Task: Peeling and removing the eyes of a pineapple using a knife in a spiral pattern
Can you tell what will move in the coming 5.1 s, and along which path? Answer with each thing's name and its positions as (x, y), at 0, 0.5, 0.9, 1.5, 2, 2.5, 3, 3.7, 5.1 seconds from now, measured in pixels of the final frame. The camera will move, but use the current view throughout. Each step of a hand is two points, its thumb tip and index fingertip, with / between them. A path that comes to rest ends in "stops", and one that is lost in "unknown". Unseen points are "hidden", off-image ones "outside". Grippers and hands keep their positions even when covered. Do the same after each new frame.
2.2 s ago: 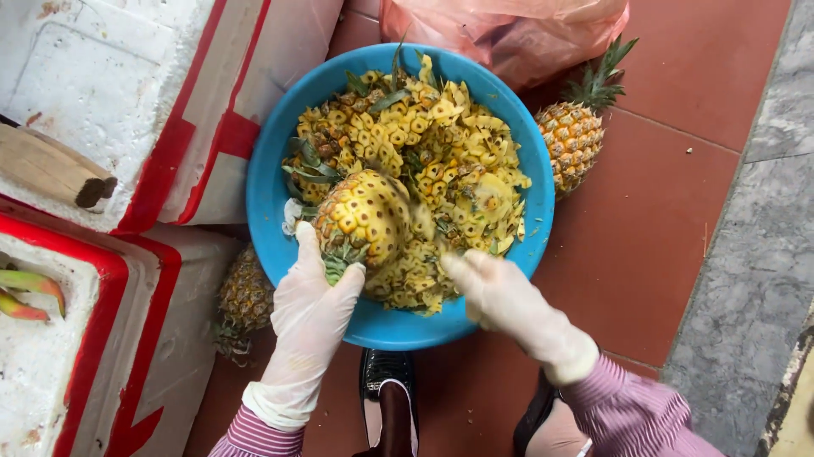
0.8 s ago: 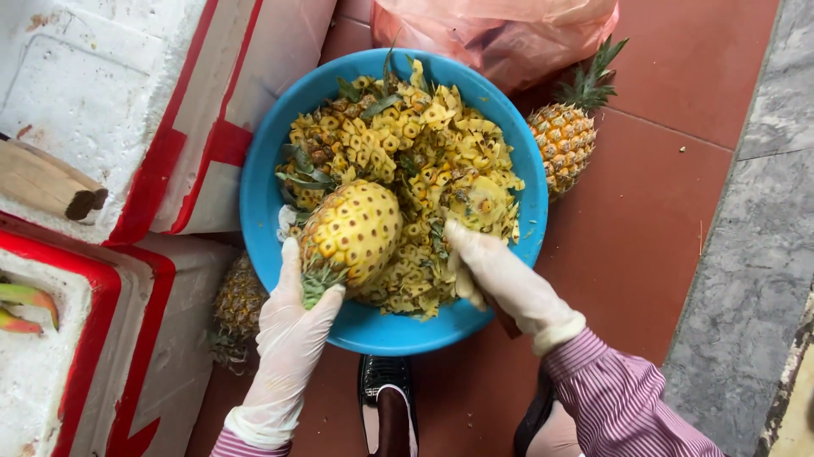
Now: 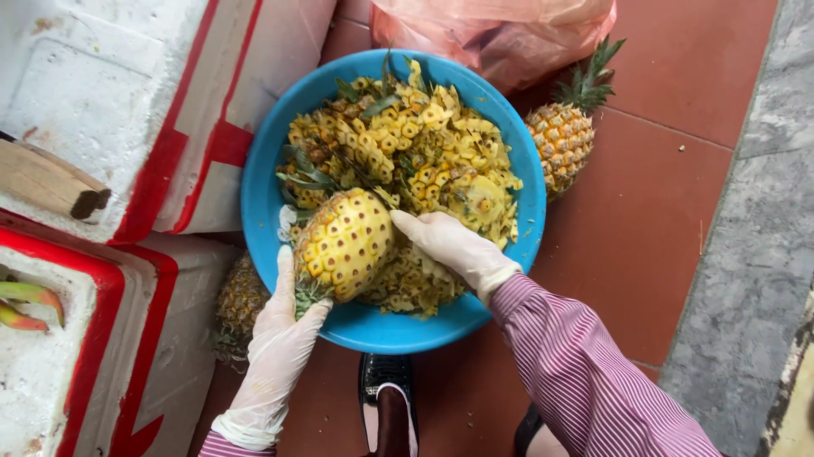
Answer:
partly peeled pineapple: (343, 246) (342, 238) (345, 241) (358, 220) (365, 214) (360, 223) (359, 222) (357, 223) (345, 244)
dark-bladed knife: (387, 204) (403, 234) (429, 231) (403, 268) (385, 242) (395, 220) (382, 222) (369, 204) (418, 232)
left hand: (323, 301)/(279, 244) (320, 291)/(286, 241) (318, 285)/(296, 242) (365, 273)/(280, 212) (359, 267)/(323, 241) (357, 271)/(301, 222) (361, 272)/(304, 220) (358, 275)/(299, 220) (332, 300)/(287, 234)
right hand: (397, 215)/(420, 259) (407, 256)/(427, 288) (434, 236)/(439, 286) (433, 306)/(458, 307) (401, 272)/(442, 277) (410, 239)/(432, 282) (391, 250)/(428, 271) (381, 235)/(413, 254) (415, 223)/(428, 277)

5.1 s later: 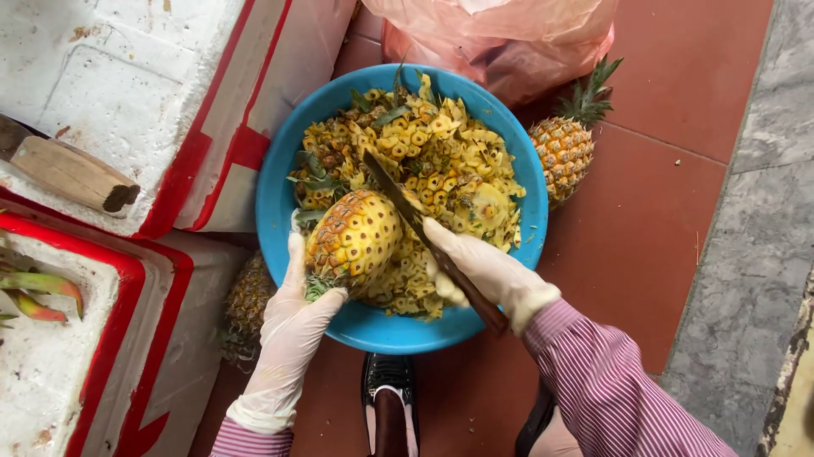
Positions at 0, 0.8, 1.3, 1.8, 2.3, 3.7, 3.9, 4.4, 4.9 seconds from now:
partly peeled pineapple: (352, 242) (314, 258) (370, 227) (377, 214) (372, 214) (359, 229) (362, 228) (361, 232) (357, 234)
dark-bladed knife: (424, 231) (456, 270) (435, 258) (415, 256) (390, 199) (391, 203) (419, 230) (392, 203) (393, 192)
left hand: (340, 295)/(296, 232) (301, 321)/(220, 236) (371, 272)/(309, 211) (370, 261)/(349, 246) (375, 259)/(321, 210) (357, 276)/(309, 220) (353, 278)/(307, 221) (356, 284)/(309, 229) (349, 286)/(304, 228)
right hand: (421, 222)/(432, 275) (463, 270)/(473, 325) (457, 281)/(464, 304) (421, 287)/(458, 292) (386, 219)/(421, 246) (401, 212)/(424, 236) (418, 242)/(448, 279) (397, 204)/(418, 239) (395, 193)/(417, 240)

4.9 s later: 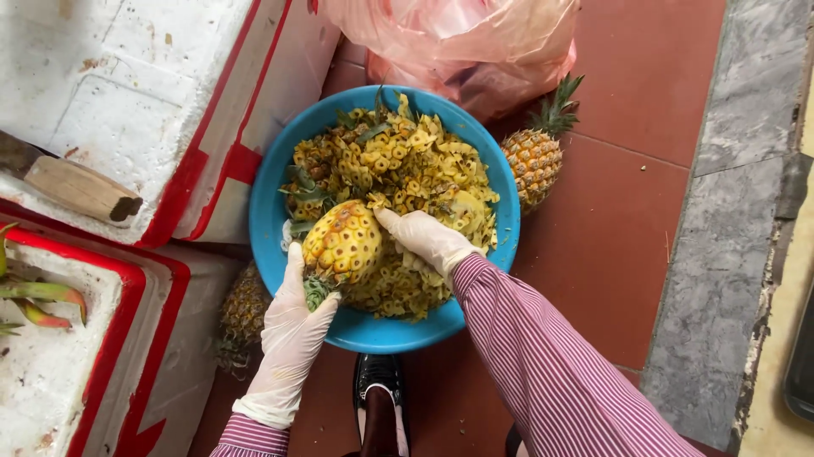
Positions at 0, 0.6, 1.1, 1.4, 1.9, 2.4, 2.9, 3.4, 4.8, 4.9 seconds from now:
partly peeled pineapple: (341, 246) (338, 249) (337, 254) (329, 250) (329, 234) (353, 225) (357, 235) (354, 227) (336, 247) (338, 247)
dark-bladed knife: (375, 207) (372, 211) (386, 228) (448, 264) (449, 266) (404, 281) (410, 220) (384, 237) (375, 219) (388, 240)
left hand: (334, 295)/(291, 242) (333, 298)/(289, 244) (332, 298)/(275, 236) (322, 295)/(270, 237) (323, 284)/(257, 210) (371, 249)/(302, 221) (364, 270)/(310, 222) (357, 267)/(306, 221) (336, 293)/(287, 239) (331, 294)/(283, 237)
right hand: (377, 207)/(399, 251) (374, 212)/(399, 256) (386, 220)/(410, 268) (437, 240)/(452, 290) (439, 255)/(457, 298) (413, 308)/(436, 303) (411, 226)/(429, 262) (390, 264)/(426, 282) (379, 228)/(405, 262) (394, 253)/(423, 279)

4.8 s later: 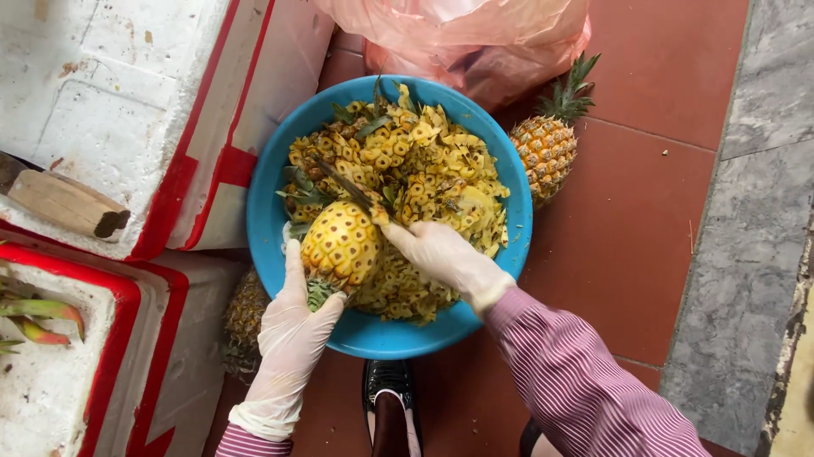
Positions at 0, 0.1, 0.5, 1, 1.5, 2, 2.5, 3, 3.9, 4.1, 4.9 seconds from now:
partly peeled pineapple: (340, 246) (342, 246) (340, 248) (345, 228) (347, 230) (348, 236) (338, 223) (337, 231) (333, 225) (335, 230) (345, 245)
dark-bladed knife: (379, 216) (394, 237) (381, 213) (397, 267) (376, 234) (388, 206) (405, 265) (391, 209) (393, 268) (382, 232) (387, 218)
left hand: (342, 295)/(289, 239) (336, 297)/(285, 238) (332, 301)/(284, 239) (339, 268)/(286, 219) (352, 270)/(293, 232) (351, 281)/(296, 239) (337, 256)/(290, 217) (337, 262)/(287, 220) (324, 262)/(294, 219) (325, 264)/(289, 221) (346, 294)/(294, 239)
right hand: (383, 225)/(413, 260) (401, 250)/(432, 277) (383, 217)/(409, 258) (410, 293)/(443, 301) (382, 259)/(421, 273) (382, 226)/(417, 254) (409, 290)/(438, 296) (389, 211)/(411, 248) (400, 297)/(430, 313) (384, 252)/(415, 277) (390, 243)/(421, 268)

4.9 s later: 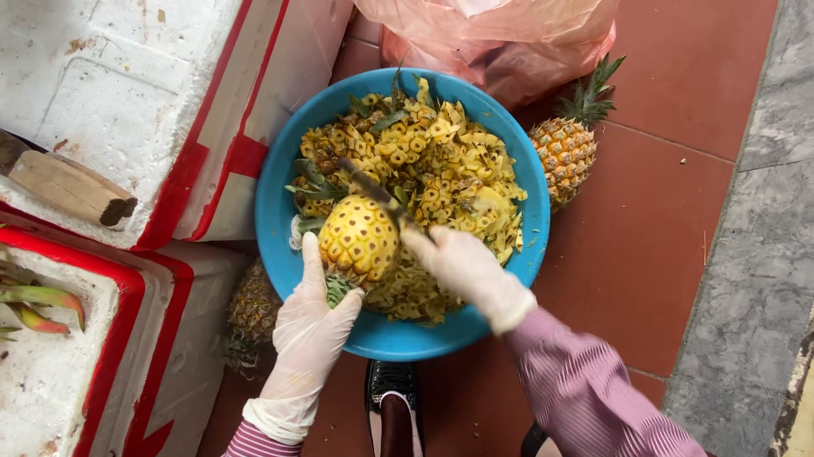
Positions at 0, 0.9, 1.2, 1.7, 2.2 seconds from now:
dark-bladed knife: (402, 216) (398, 237) (400, 229) (406, 237) (393, 206)
left hand: (358, 292)/(305, 233) (367, 304)/(314, 241) (360, 308)/(310, 244) (357, 318)/(309, 255) (356, 314)/(307, 254)
right hand: (404, 242)/(435, 269) (397, 256)/(436, 269) (403, 252)/(438, 273) (412, 249)/(452, 277) (393, 211)/(421, 248)

